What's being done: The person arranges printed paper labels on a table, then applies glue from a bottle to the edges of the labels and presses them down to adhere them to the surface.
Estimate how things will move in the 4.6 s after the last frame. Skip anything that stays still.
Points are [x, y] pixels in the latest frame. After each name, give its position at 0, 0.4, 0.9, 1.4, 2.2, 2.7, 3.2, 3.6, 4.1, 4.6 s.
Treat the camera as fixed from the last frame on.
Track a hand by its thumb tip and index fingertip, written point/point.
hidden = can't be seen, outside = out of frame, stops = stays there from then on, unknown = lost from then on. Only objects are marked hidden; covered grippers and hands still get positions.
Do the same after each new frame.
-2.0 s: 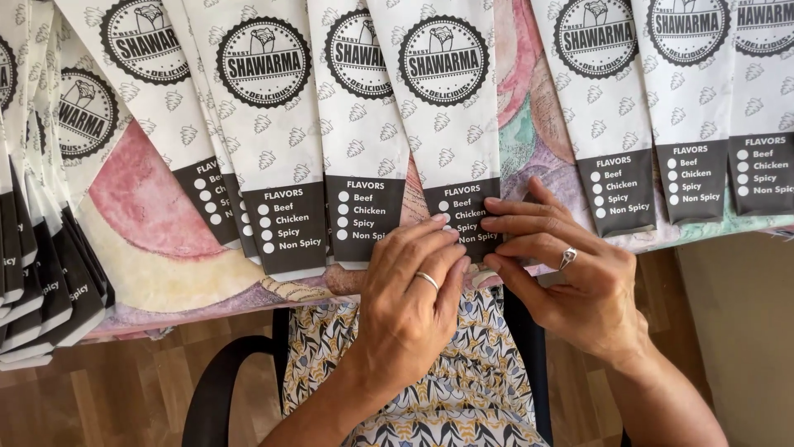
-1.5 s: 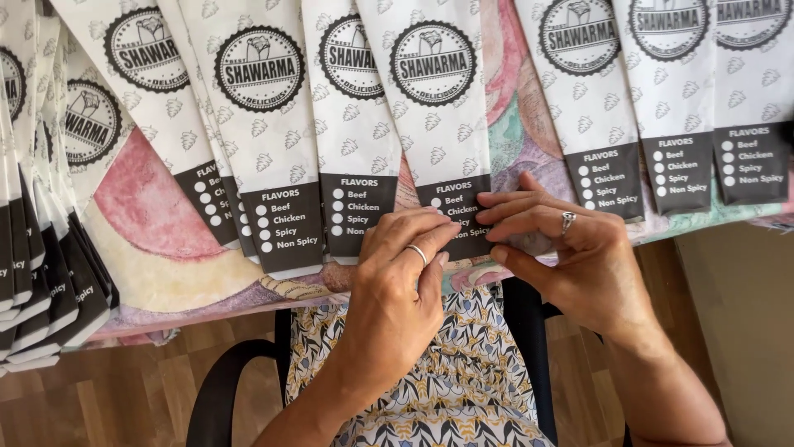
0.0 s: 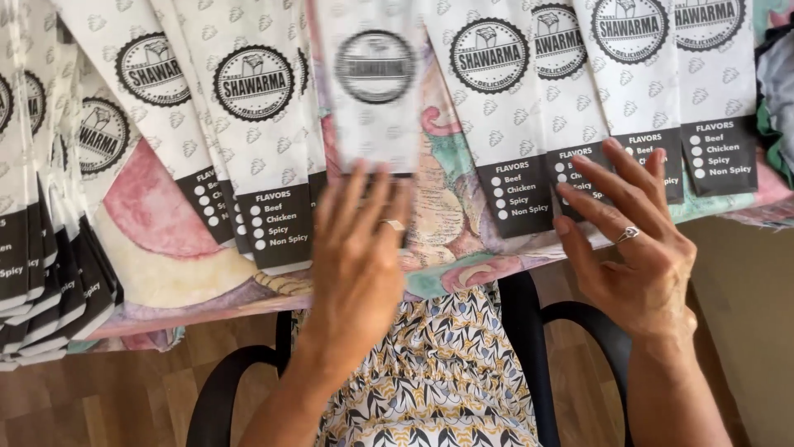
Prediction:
shawarma paper wrapper: [375, 103] [408, 103] [405, 111] [407, 112] [432, 105] stops
shawarma paper wrapper: [261, 124] [261, 124] [261, 124] [261, 124] [261, 124] [360, 113] stops
shawarma paper wrapper: hidden hidden hidden hidden hidden [243, 107] [243, 107] [243, 107] [243, 107] [219, 108]
left hand: [390, 230]/[406, 183] [449, 256]/[436, 231] [434, 256]/[429, 244] [418, 248]/[428, 227] [423, 248]/[433, 208] [397, 237]/[395, 183] [408, 264]/[388, 237] [402, 268]/[390, 250] [390, 250]/[385, 233] [291, 217]/[278, 183]
right hand: [561, 215]/[559, 193] [459, 263]/[453, 234] [452, 248]/[455, 244] [465, 237]/[457, 239] [514, 227]/[520, 203] [441, 235]/[434, 212] [412, 267]/[410, 238] [413, 259]/[410, 246] [417, 241]/[413, 238] [418, 242]/[394, 225]

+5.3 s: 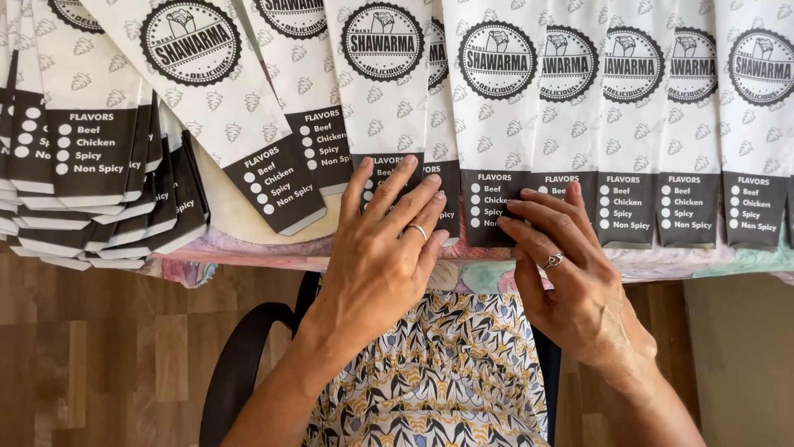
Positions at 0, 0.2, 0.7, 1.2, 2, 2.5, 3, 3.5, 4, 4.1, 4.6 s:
shawarma paper wrapper: [439, 99] [439, 99] [439, 99] [399, 106] [414, 105] [428, 103] [426, 102] [420, 107] stops
shawarma paper wrapper: [385, 84] [379, 94] [335, 86] [250, 87] stops
shawarma paper wrapper: [301, 52] [301, 52] [301, 52] [301, 52] [301, 52] [301, 52] [301, 52] [344, 103] [350, 111] stops
left hand: [447, 232]/[442, 201] [450, 241]/[440, 208] [354, 212]/[349, 183] [409, 269]/[403, 248] [404, 244]/[415, 224] [414, 253]/[440, 221] [387, 227]/[403, 187] [382, 253]/[390, 219] [381, 260]/[379, 222] [381, 266]/[370, 228] [359, 256]/[350, 245]
right hand: [520, 246]/[500, 224] [521, 246]/[502, 223] [441, 263]/[439, 235] [428, 272]/[430, 246] [453, 241]/[443, 238] [505, 237]/[504, 214] [508, 236]/[506, 206] [432, 248]/[422, 215] [433, 252]/[421, 215] [424, 258]/[416, 230] [383, 257]/[378, 246]

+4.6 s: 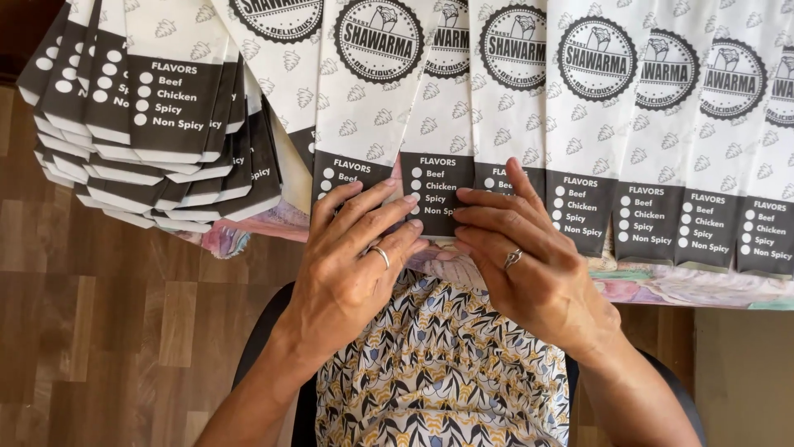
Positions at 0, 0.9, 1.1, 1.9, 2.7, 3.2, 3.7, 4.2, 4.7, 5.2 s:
shawarma paper wrapper: [368, 87] [368, 87] [368, 87] [180, 64] [368, 82] [362, 82] [360, 79] [360, 80] [372, 81] [372, 81]
shawarma paper wrapper: [285, 50] [285, 50] [274, 46] hidden [186, 55] [186, 55] [186, 55] [186, 55] [182, 40] [303, 75]
left hand: [423, 241]/[419, 229] [299, 188]/[315, 149] [318, 123]/[268, 90] [103, 64]/[82, 20] [363, 210]/[357, 192] [353, 248]/[343, 228] [343, 228]/[335, 224] [288, 217]/[305, 200] [241, 146]/[181, 55] [297, 171]/[287, 115]
right hand: [457, 244]/[453, 233] [459, 234]/[438, 216] [455, 235]/[429, 219] [453, 241]/[421, 223] [452, 238]/[429, 220] [401, 257]/[391, 235] [365, 234]/[369, 235] [375, 230]/[370, 228] [376, 232]/[372, 233] [376, 237]/[360, 225]

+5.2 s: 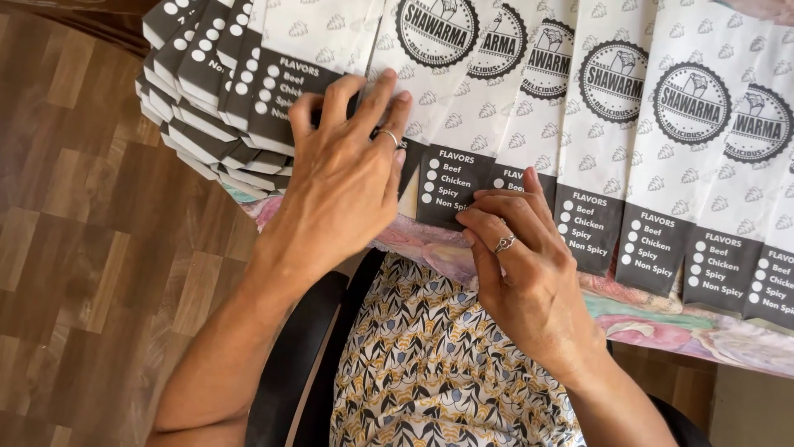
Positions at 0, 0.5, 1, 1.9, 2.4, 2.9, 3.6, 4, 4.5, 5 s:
shawarma paper wrapper: [419, 72] [414, 62] [410, 64] [409, 69] [411, 69] [413, 66] [444, 61] [444, 61] hidden hidden
left hand: [395, 159]/[396, 106] [393, 181]/[384, 169] [368, 196]/[368, 188] [366, 185]/[358, 193] [370, 182]/[358, 178] [354, 190]/[383, 181] [389, 209]/[420, 191] [692, 234]/[700, 242] outside outside
right hand: [471, 230]/[459, 217] [473, 231]/[451, 212] [390, 211]/[391, 204] [394, 202]/[398, 207] [397, 198]/[397, 192] [409, 202]/[401, 174] [475, 227]/[482, 196] outside outside outside

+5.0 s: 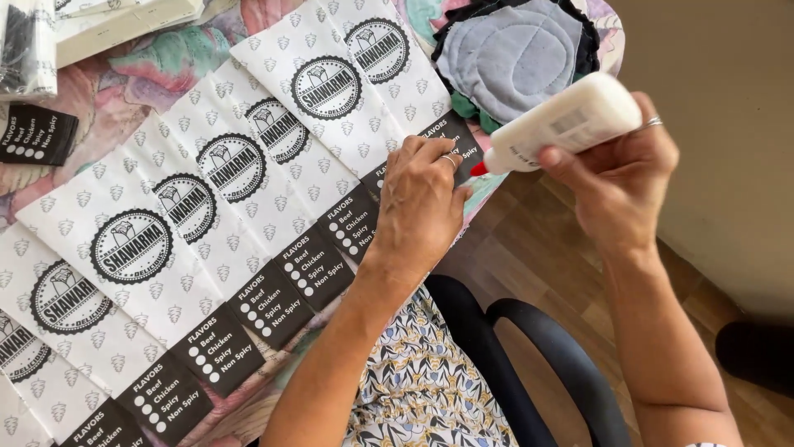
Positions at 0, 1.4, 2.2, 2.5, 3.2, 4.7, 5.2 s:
white glue bottle with red tip: [561, 124] [596, 120] [545, 147] [581, 128] [565, 148] [545, 157] [464, 202]
left hand: [466, 191]/[458, 162] [480, 191]/[462, 164] [453, 169]/[459, 166] [440, 169]/[460, 161] [428, 206]/[420, 195] [405, 208]/[420, 188] [381, 260]/[366, 231]
right hand: [542, 153]/[581, 115] [582, 140]/[633, 125] [537, 167]/[575, 142] [567, 148]/[611, 129] [560, 164]/[594, 134] [542, 175]/[580, 149] [469, 223]/[505, 180]

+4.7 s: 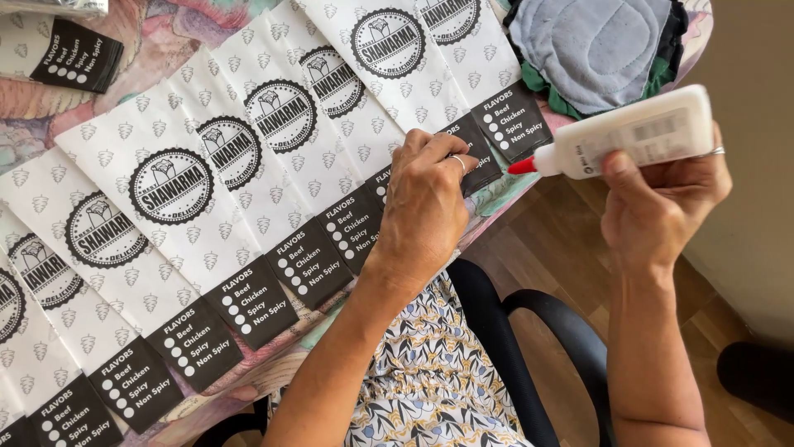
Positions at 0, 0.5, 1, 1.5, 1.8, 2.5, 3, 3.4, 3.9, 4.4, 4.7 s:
white glue bottle with red tip: [624, 134] [538, 169] [528, 174] [489, 190] [576, 154] [433, 223] [476, 209] [471, 202] [447, 215] [379, 252] [441, 218]
left hand: [453, 177]/[473, 158] [423, 228]/[412, 196] [429, 231]/[412, 194] [401, 214]/[407, 192] [402, 206]/[412, 187] [369, 276]/[357, 231] [370, 255]/[359, 230] [351, 248]/[357, 227] [321, 279]/[310, 260] [327, 309]/[302, 262] [327, 292]/[307, 263]
right hand: [606, 157]/[654, 132] [526, 198]/[570, 156] [513, 205]/[553, 163] [480, 218]/[518, 177] [565, 180]/[597, 154] [424, 255]/[448, 212] [464, 237]/[504, 195] [461, 231]/[492, 195] [443, 247]/[479, 204] [379, 282]/[419, 257] [436, 252]/[476, 187]

